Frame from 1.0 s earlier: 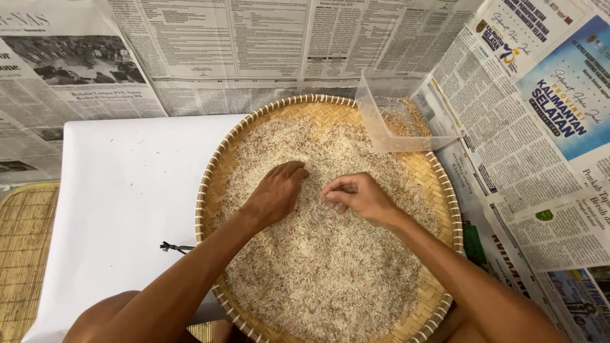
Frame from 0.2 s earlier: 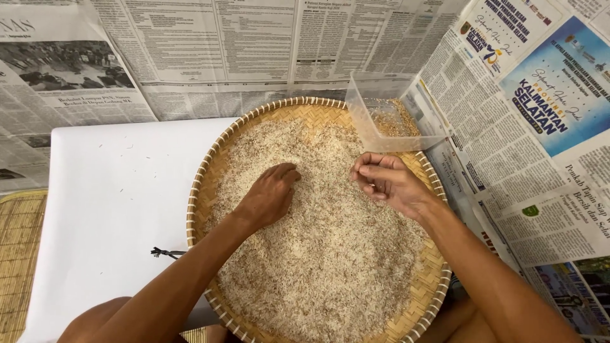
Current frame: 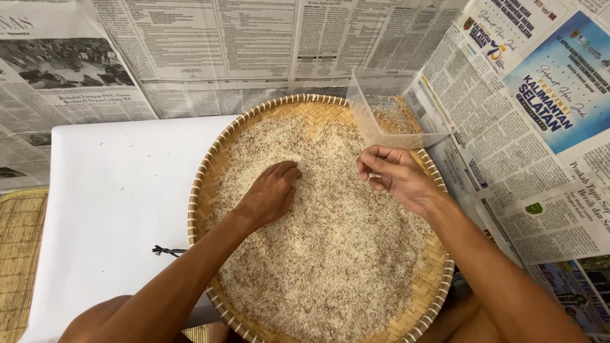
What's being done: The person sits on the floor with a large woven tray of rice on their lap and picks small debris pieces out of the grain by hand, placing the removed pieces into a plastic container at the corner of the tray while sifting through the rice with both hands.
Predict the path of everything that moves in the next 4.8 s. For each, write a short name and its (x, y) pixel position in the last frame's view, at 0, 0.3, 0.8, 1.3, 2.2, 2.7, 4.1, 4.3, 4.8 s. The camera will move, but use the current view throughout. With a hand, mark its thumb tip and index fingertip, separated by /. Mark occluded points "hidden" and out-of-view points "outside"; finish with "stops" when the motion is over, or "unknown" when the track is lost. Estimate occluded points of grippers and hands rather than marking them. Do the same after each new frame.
small debris piece: (360, 160) (391, 129) hidden hidden hidden hidden hidden hidden hidden
small debris piece: hidden hidden hidden hidden hidden hidden hidden (332, 219) (351, 202)
left hand: (289, 189)/(297, 178) (289, 190)/(300, 182) (318, 209)/(303, 169) (314, 202)/(296, 164) (332, 211)/(339, 203) (333, 205)/(335, 190) (308, 216)/(313, 210) stops
right hand: (368, 158)/(362, 160) (393, 126)/(391, 119) (384, 139)/(384, 135) (303, 227)/(315, 187) (374, 192)/(365, 189) (366, 214)/(357, 208) (346, 218)/(339, 216) (341, 223)/(337, 223) (354, 204)/(351, 196)

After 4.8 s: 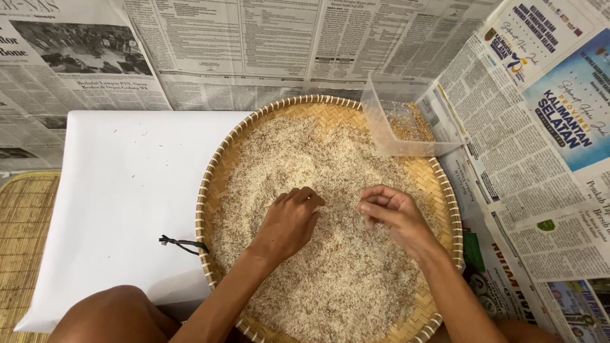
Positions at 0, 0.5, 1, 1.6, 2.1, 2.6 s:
small debris piece: hidden hidden hidden (355, 202) (362, 198) (428, 140)
left hand: (314, 213)/(319, 207) (319, 219)/(321, 215) (307, 222)/(303, 211) (309, 220)/(308, 213) (309, 214)/(309, 208) (335, 243)/(338, 253)
right hand: (364, 206)/(360, 198) (428, 123)/(433, 107) (369, 215)/(370, 198) (367, 206)/(360, 202) (367, 203)/(364, 195) (430, 147)/(434, 143)

